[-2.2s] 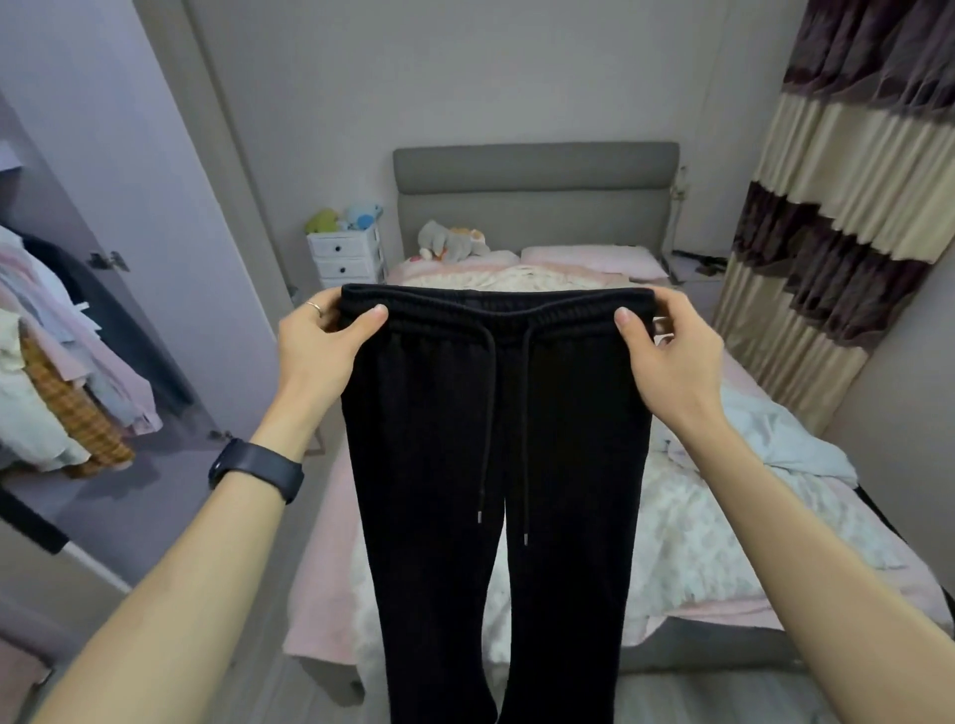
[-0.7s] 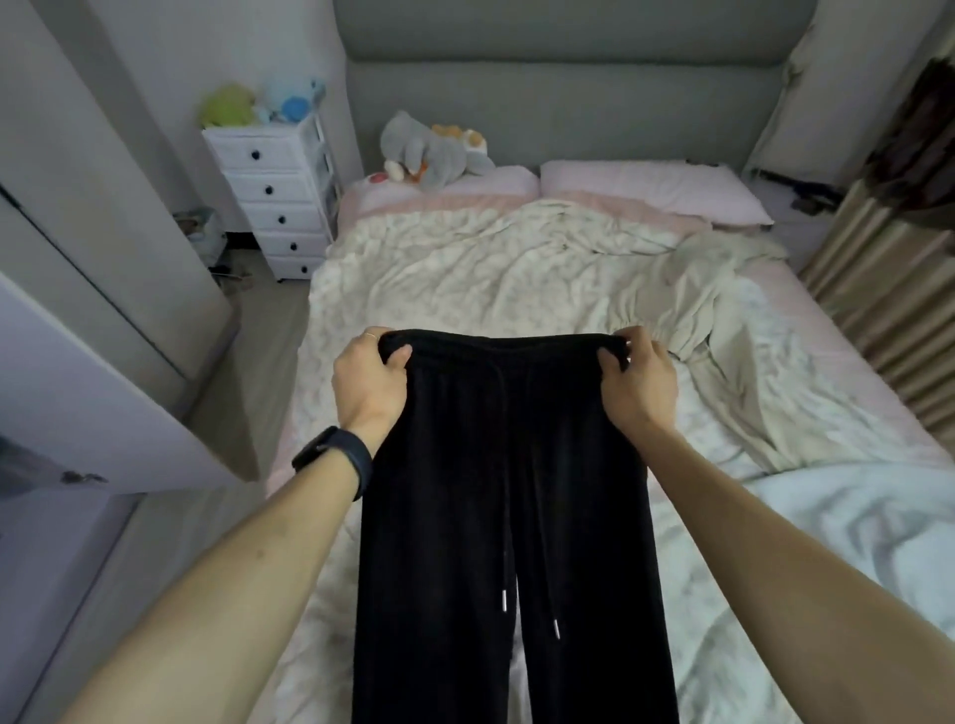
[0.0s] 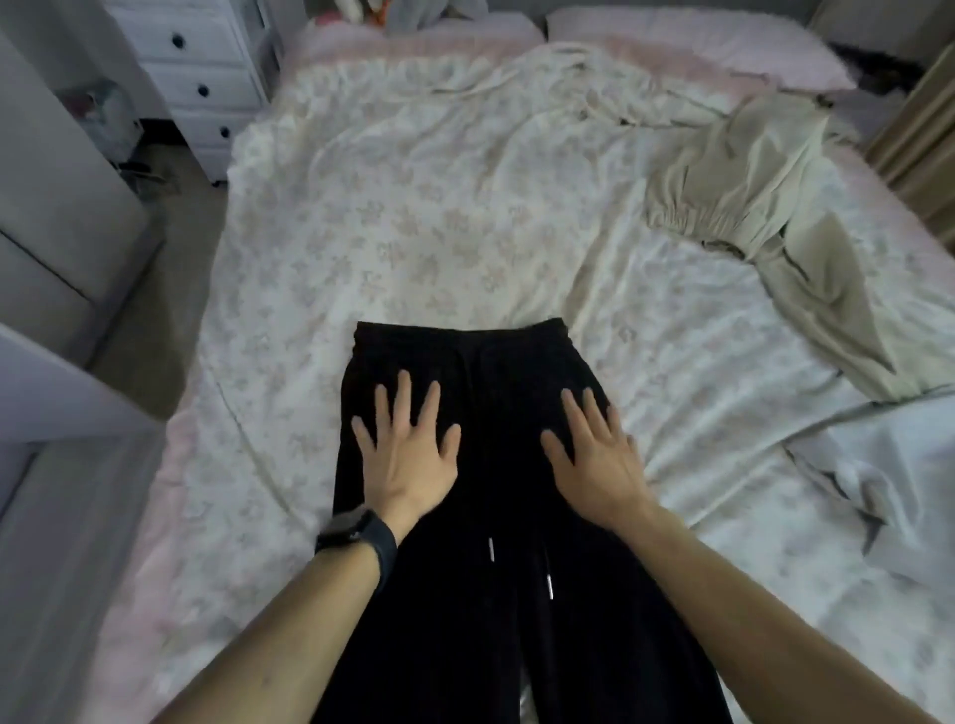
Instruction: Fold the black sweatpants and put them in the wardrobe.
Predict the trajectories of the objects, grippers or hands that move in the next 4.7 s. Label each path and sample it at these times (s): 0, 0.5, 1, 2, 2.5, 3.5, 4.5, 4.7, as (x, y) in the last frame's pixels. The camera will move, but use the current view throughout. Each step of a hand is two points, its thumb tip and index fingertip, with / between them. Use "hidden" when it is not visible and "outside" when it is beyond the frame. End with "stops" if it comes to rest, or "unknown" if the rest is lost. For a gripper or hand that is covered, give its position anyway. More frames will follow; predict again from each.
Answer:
black sweatpants: (500, 545) (519, 661) outside outside outside outside outside outside
left hand: (455, 425)/(433, 379) outside outside outside outside outside outside outside
right hand: (545, 433)/(568, 390) outside outside outside outside outside outside outside

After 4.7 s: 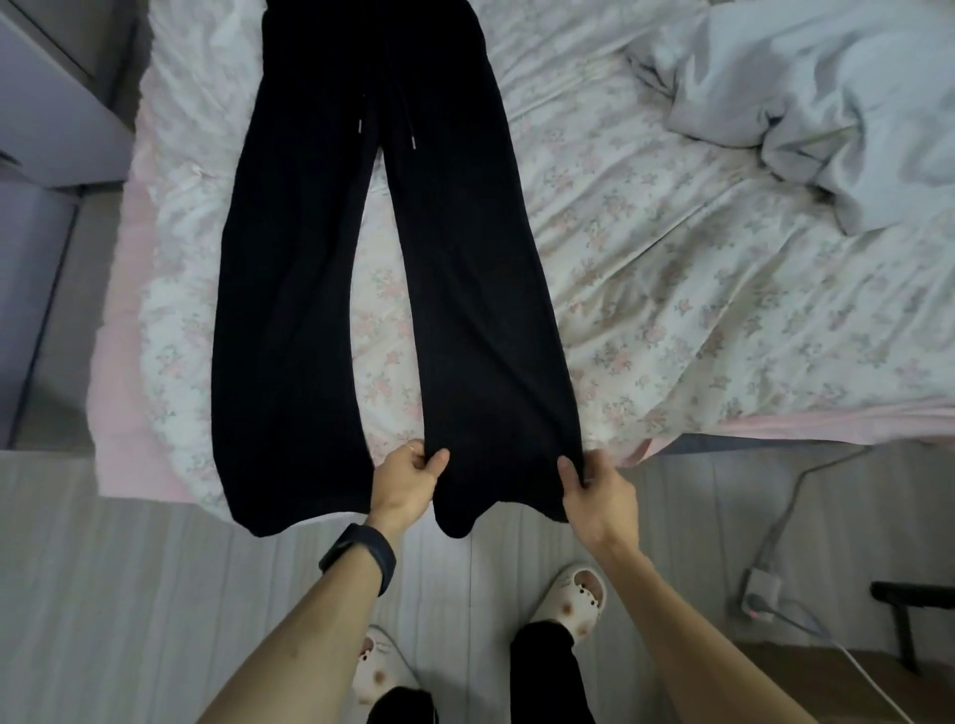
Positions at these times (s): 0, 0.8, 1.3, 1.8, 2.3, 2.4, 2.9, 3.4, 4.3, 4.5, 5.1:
black sweatpants: (418, 224) (423, 218) (423, 208) (411, 192) (421, 156) (414, 157) (423, 169) (310, 231) (266, 276) (271, 247) (323, 98)
left hand: (441, 450)/(438, 463) (418, 305)/(400, 310) (423, 272)/(414, 285) (414, 270)/(404, 283) (549, 290)/(510, 305) (579, 317)/(536, 337) (529, 457)/(501, 465) (298, 556)/(310, 550) (239, 488)/(234, 484) (223, 377)/(213, 363) (318, 95)/(304, 83)
right hand: (566, 455)/(576, 465) (555, 286)/(561, 302) (526, 264)/(544, 251) (549, 260)/(552, 273) (530, 175)/(554, 198) (516, 158)/(538, 178) (510, 229)/(509, 232) (294, 204)/(317, 207) (229, 247)/(249, 250) (263, 200)/(295, 207) outside/(395, 10)

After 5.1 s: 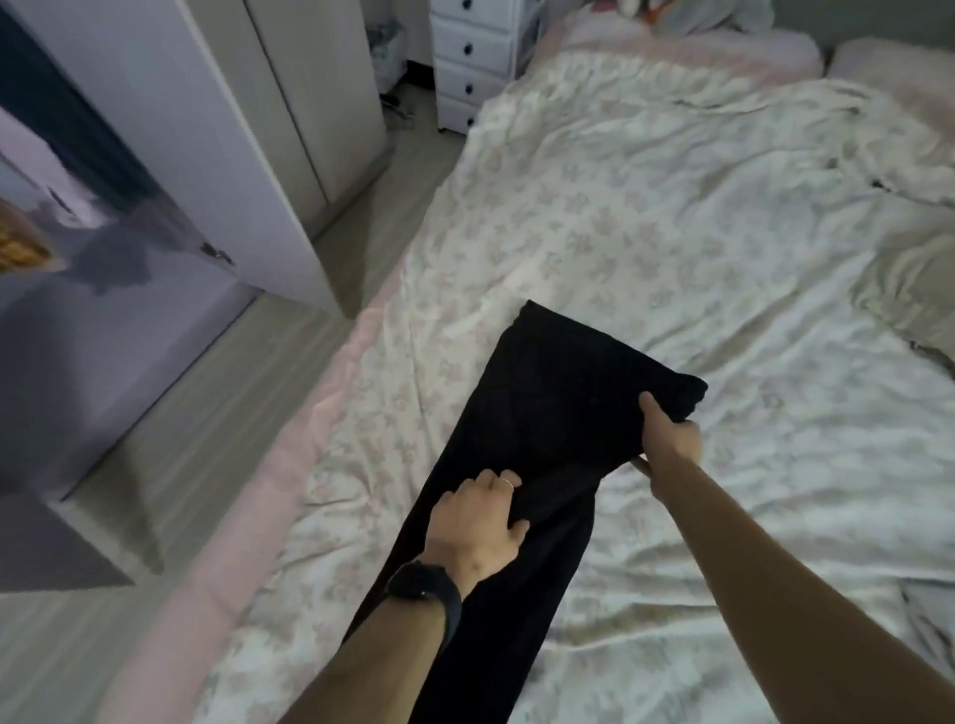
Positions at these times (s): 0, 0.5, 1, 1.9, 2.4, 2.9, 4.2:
black sweatpants: (530, 485) (519, 472) (525, 452) (525, 463) (504, 535) (493, 545) (466, 575)
left hand: (530, 509)/(519, 468) (473, 419)/(472, 419) (551, 313)/(531, 319) (549, 352)/(535, 305) (553, 484)/(541, 486) (560, 485)/(556, 485) (386, 610)/(372, 584)
right hand: (641, 396)/(644, 417) (568, 311)/(583, 314) (622, 339)/(606, 354) (613, 414)/(615, 423) (549, 554)/(542, 547) (561, 525)/(556, 516) (504, 644)/(503, 661)

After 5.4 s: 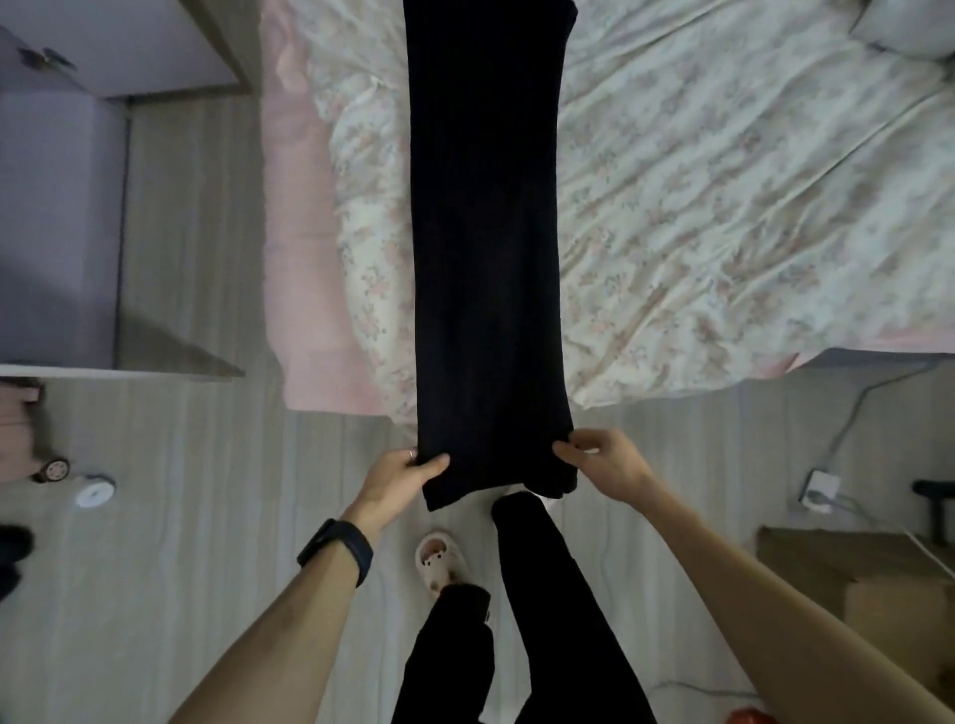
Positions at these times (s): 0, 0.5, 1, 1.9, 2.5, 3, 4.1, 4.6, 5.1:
black sweatpants: (486, 239) (469, 228) (474, 253) (440, 259) (486, 108) (466, 52) (485, 43) (484, 22) (484, 68)
left hand: (448, 458)/(448, 460) (406, 485)/(412, 485) (407, 531)/(408, 534) (301, 505)/(334, 496) (352, 198)/(352, 239) (355, 2)/(353, 5) outside outside outside
right hand: (557, 446)/(558, 460) (562, 472)/(559, 495) (599, 520)/(598, 531) (680, 464)/(666, 464) (662, 189)/(665, 188) outside/(594, 1) outside outside outside

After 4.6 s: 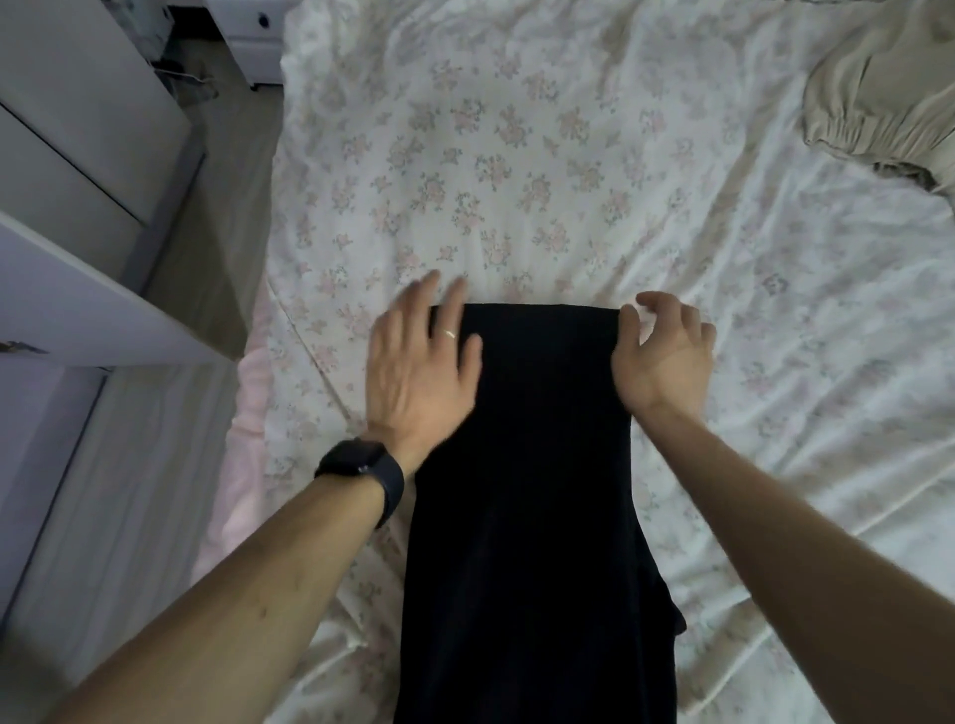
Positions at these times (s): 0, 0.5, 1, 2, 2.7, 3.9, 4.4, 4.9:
black sweatpants: (530, 522) (525, 560) (524, 574) outside outside outside outside outside
left hand: (471, 339)/(450, 284) (502, 416)/(503, 362) (437, 698)/(423, 611) outside unknown
right hand: (629, 312)/(633, 307) (587, 448)/(611, 400) outside/(622, 666) outside unknown

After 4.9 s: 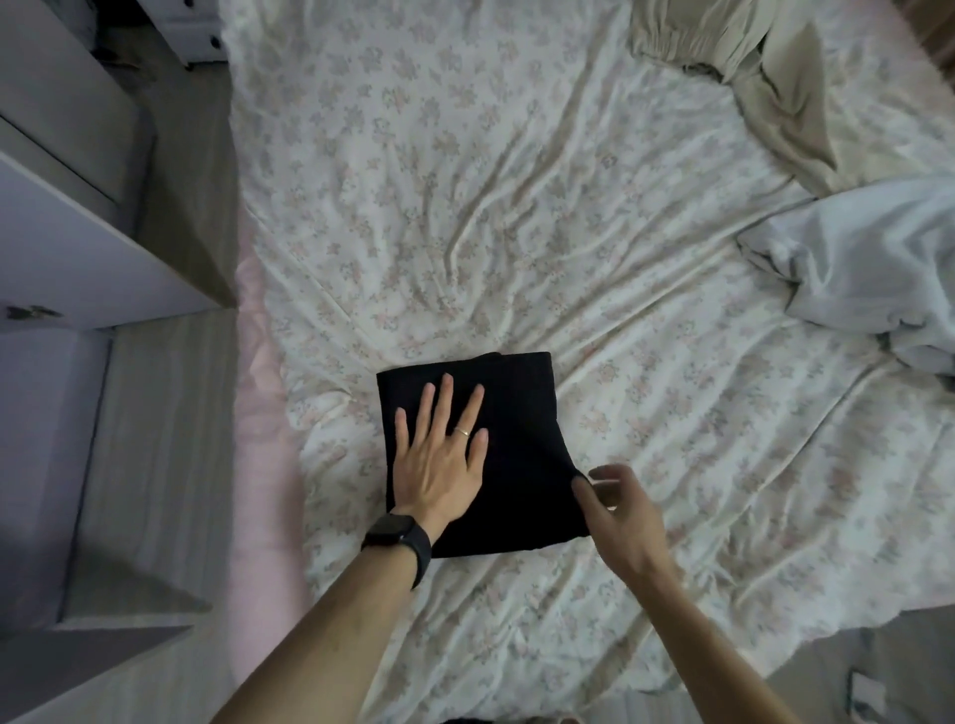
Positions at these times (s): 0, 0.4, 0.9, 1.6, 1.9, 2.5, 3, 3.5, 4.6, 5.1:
black sweatpants: (485, 455) (477, 456) (470, 449) (478, 453) (500, 457) (549, 476) (564, 488) (531, 619) hidden hidden
left hand: (479, 428)/(471, 384) (456, 442)/(444, 399) (455, 425)/(445, 381) (481, 374)/(464, 355) (472, 390)/(478, 385) (475, 476)/(473, 413) (489, 494)/(475, 416) unknown
right hand: (575, 479)/(585, 481) (474, 418)/(480, 375) (478, 413)/(498, 366) (506, 510)/(532, 530) (570, 483)/(596, 491) (613, 522)/(640, 453) (646, 532)/(660, 444) (761, 517)/(855, 252) unknown

